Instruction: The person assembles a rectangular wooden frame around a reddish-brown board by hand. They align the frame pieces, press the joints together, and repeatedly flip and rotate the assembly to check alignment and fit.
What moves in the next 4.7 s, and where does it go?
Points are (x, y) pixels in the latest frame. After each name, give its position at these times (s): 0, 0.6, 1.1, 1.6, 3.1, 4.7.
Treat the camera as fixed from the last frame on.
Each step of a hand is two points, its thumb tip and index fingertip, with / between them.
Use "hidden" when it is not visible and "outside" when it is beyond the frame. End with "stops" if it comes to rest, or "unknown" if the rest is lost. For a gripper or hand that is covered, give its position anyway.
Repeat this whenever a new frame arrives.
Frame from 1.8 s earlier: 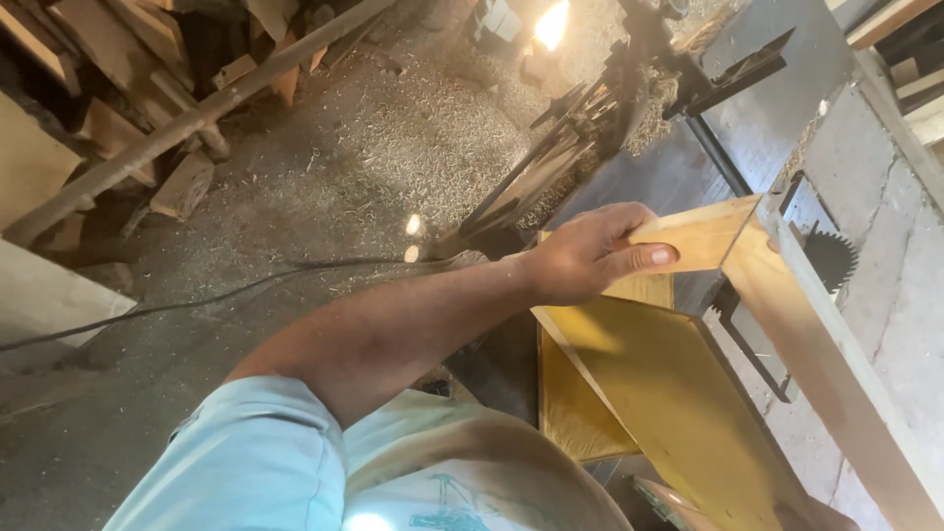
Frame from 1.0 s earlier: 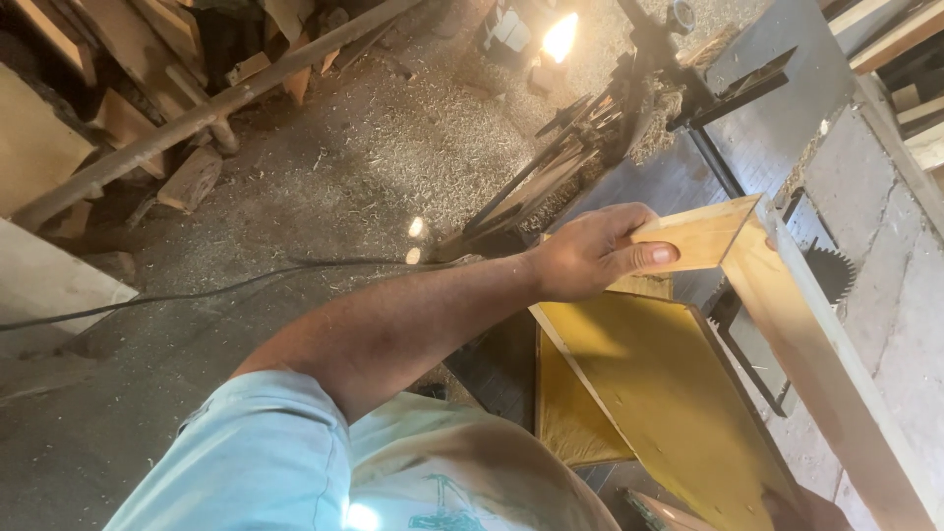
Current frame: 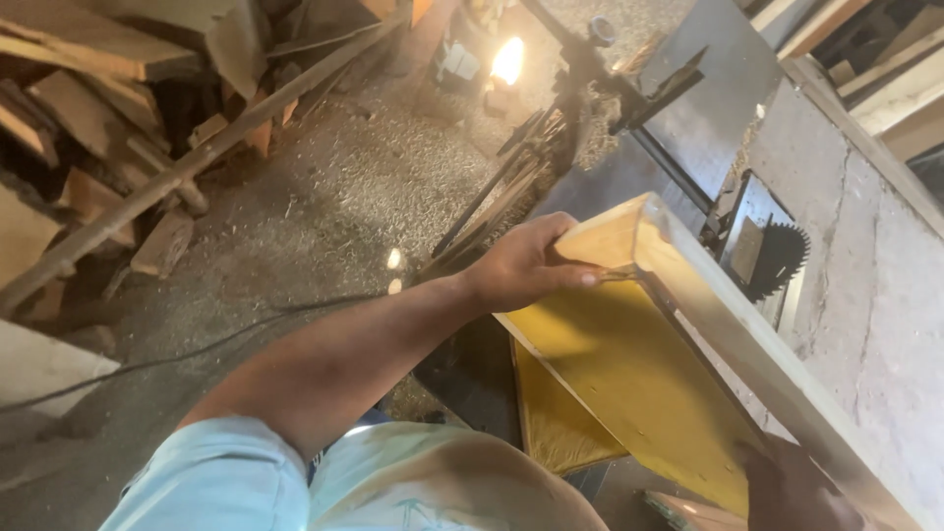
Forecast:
rectangular wooden frame: (715, 376) (724, 374) (716, 357) (699, 354) (701, 339) (704, 355)
reddish-brown board with yellow back: (649, 391) (648, 382) (623, 428) (530, 486) (520, 482) hidden
left hand: (596, 280)/(583, 257) (597, 272)/(582, 249) (595, 254)/(580, 251) (599, 256)/(587, 254) (613, 243)/(601, 231) (594, 240)/(576, 239)
right hand: (744, 437)/(754, 421) (734, 432)/(738, 418) (717, 484)/(713, 470) outside outside unknown

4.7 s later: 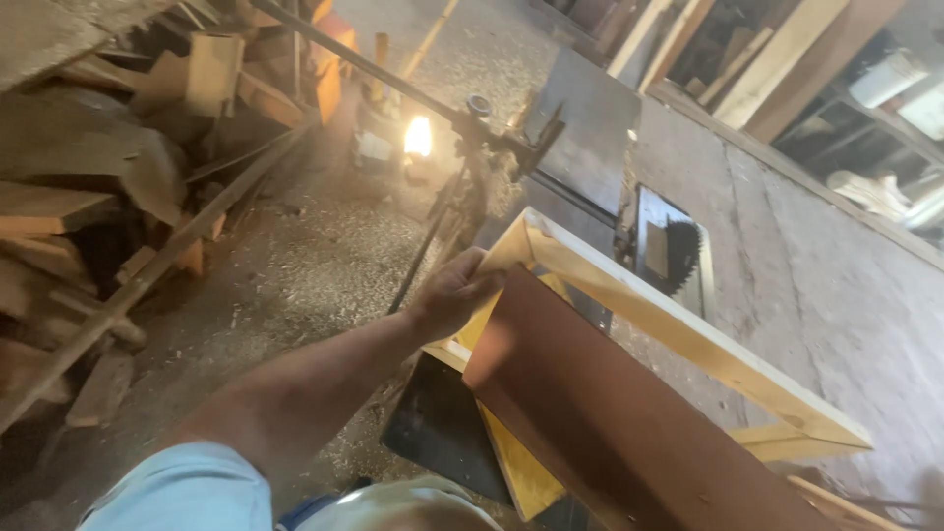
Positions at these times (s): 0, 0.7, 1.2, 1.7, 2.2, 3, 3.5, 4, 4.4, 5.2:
rectangular wooden frame: (619, 347) (643, 367) (631, 352) (608, 364) (599, 365) (602, 368) (618, 371) stops
reddish-brown board with yellow back: hidden hidden (587, 439) (603, 427) (622, 427) (621, 417) (604, 400) (600, 394) (595, 390) (627, 390)
left hand: (509, 277)/(495, 280) (507, 290)/(502, 288) (509, 292)/(502, 287) (504, 299)/(497, 298) (499, 306)/(492, 303) (497, 316)/(490, 310) (507, 327)/(492, 309) (504, 323)/(493, 307) (506, 323)/(492, 302) (507, 326)/(505, 290)

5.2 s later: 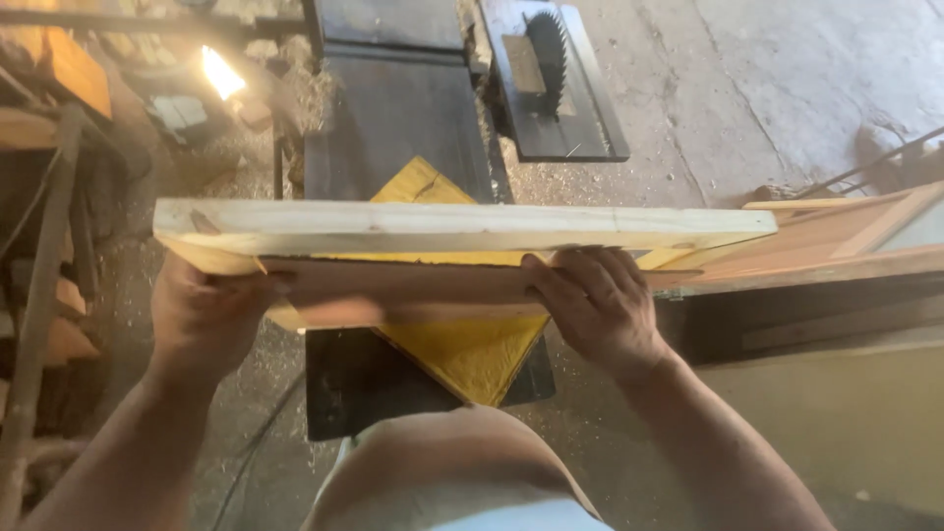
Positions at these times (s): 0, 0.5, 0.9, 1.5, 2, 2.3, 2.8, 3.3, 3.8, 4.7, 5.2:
rectangular wooden frame: (465, 258) (486, 260) (499, 256) (542, 257) (539, 253) (539, 256) (505, 255) (495, 258) (498, 260) (494, 262) (491, 270)
reddish-brown board with yellow back: (457, 288) (476, 287) (496, 288) (523, 294) (559, 297) (542, 299) (504, 297) stops
left hand: (295, 288)/(269, 245) (295, 282)/(205, 176) (446, 309)/(488, 287) (505, 297)/(595, 198) (513, 280)/(494, 295) (517, 277)/(492, 294) (528, 291)/(502, 292) (534, 290)/(513, 284) (540, 282)/(538, 253) (546, 264)/(594, 230) (559, 275)/(568, 262)
right hand: (526, 279)/(529, 262) (549, 269)/(543, 259) (553, 278)/(546, 268) (562, 284)/(552, 275) (583, 297)/(579, 282) (580, 284)/(615, 298) (608, 311)/(633, 272) (593, 306)/(605, 272) (591, 303)/(611, 274) (591, 309)/(606, 284) (584, 309)/(605, 281)

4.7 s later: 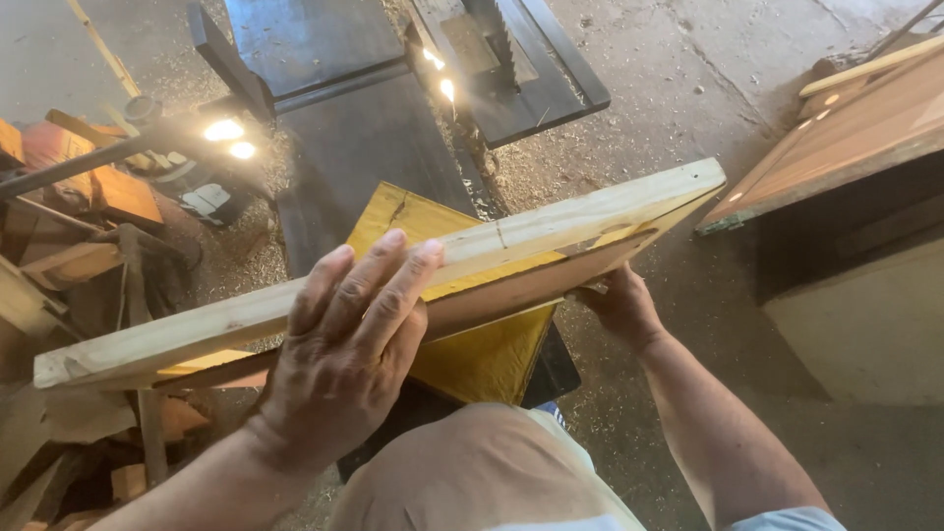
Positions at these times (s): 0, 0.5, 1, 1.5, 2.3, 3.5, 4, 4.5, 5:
rectangular wooden frame: (420, 288) (422, 295) (423, 295) (447, 287) (468, 269) (405, 298) (415, 303) (408, 305) (448, 270)
reddish-brown board with yellow back: (435, 317) (437, 319) (437, 311) (451, 305) (476, 284) (412, 314) (420, 312) (414, 318) (449, 281)
left hand: (414, 300)/(435, 257) (413, 315)/(422, 297) (406, 313)/(420, 294) (315, 325)/(284, 317) (259, 390)/(236, 363) (273, 373)/(259, 376) unknown
right hand: (575, 291)/(585, 259) (570, 292)/(587, 255) (570, 288)/(586, 261) (575, 289)/(590, 274) (593, 282)/(610, 268) (582, 290)/(584, 272) (587, 290)/(604, 264) (615, 288)/(569, 279) (573, 282)/(588, 271)

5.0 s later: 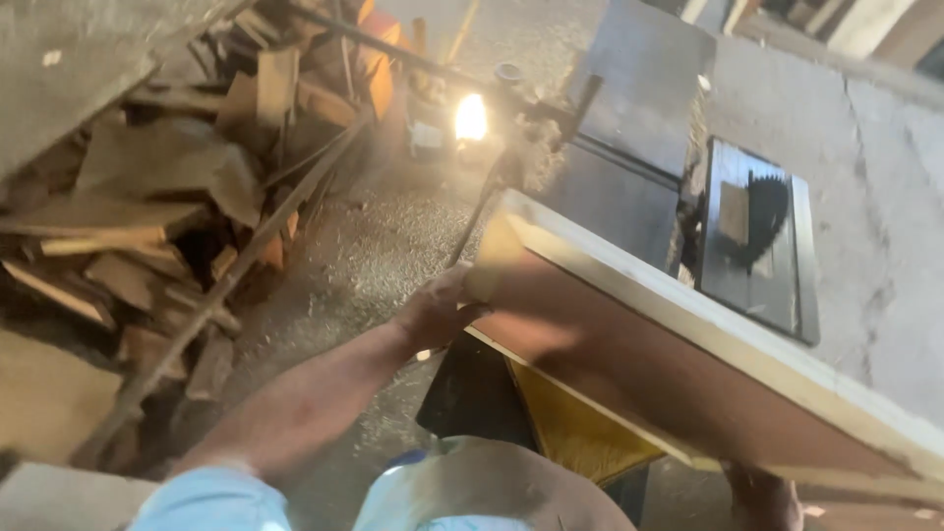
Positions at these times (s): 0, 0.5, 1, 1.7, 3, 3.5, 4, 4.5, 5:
rectangular wooden frame: (664, 361) (632, 332) (566, 350) (578, 355) (572, 354) (548, 334) (564, 327) (566, 338) (570, 347)
reddish-brown board with yellow back: (656, 369) (633, 335) (566, 350) (579, 354) (572, 355) (552, 340) (565, 331) (568, 334) (572, 343)
left hand: (488, 307)/(482, 279) (475, 320)/(471, 288) (467, 328)/(459, 300) (489, 323)/(477, 309) (477, 328)/(456, 295) (471, 319)/(453, 285) stops
right hand: (727, 457)/(735, 459) (744, 477)/(748, 471) (675, 451)/(680, 458) (682, 450)/(691, 466) (556, 387)/(561, 327) (540, 352)/(548, 301) (525, 328)/(543, 276) (526, 316)/(544, 271) (533, 310)/(548, 272)

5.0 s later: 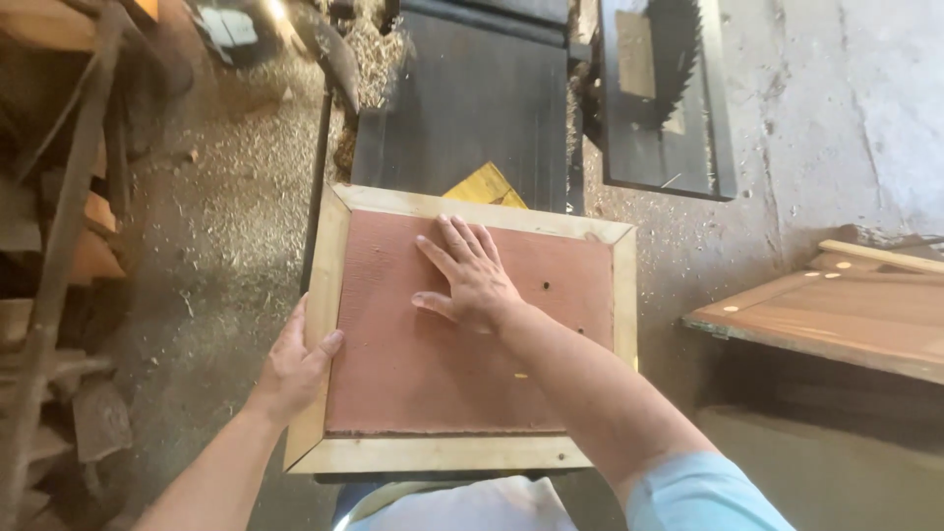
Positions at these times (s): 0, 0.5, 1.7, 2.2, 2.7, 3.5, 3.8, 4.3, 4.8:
rectangular wooden frame: (472, 324) (473, 336) (516, 355) (526, 348) (508, 347) (512, 330) (514, 331) (504, 344) (503, 345)
reddish-brown board with yellow back: (472, 324) (473, 337) (516, 355) (526, 348) (508, 347) (512, 330) (514, 331) (504, 344) (503, 345)
left hand: (338, 338)/(307, 298) (346, 346)/(312, 305) (533, 453)/(497, 417) (547, 416)/(501, 400) (526, 402)/(498, 402) (525, 384)/(483, 390) (527, 386)/(482, 392) (530, 405)/(479, 407) (526, 402)/(469, 409)
right hand: (410, 304)/(417, 241) (552, 322)/(554, 287) (632, 361)/(608, 347) (636, 338)/(621, 322) (579, 268)/(557, 255) (504, 235)/(478, 224) (502, 239)/(478, 229) (451, 234)/(430, 225) (453, 238)/(428, 226)

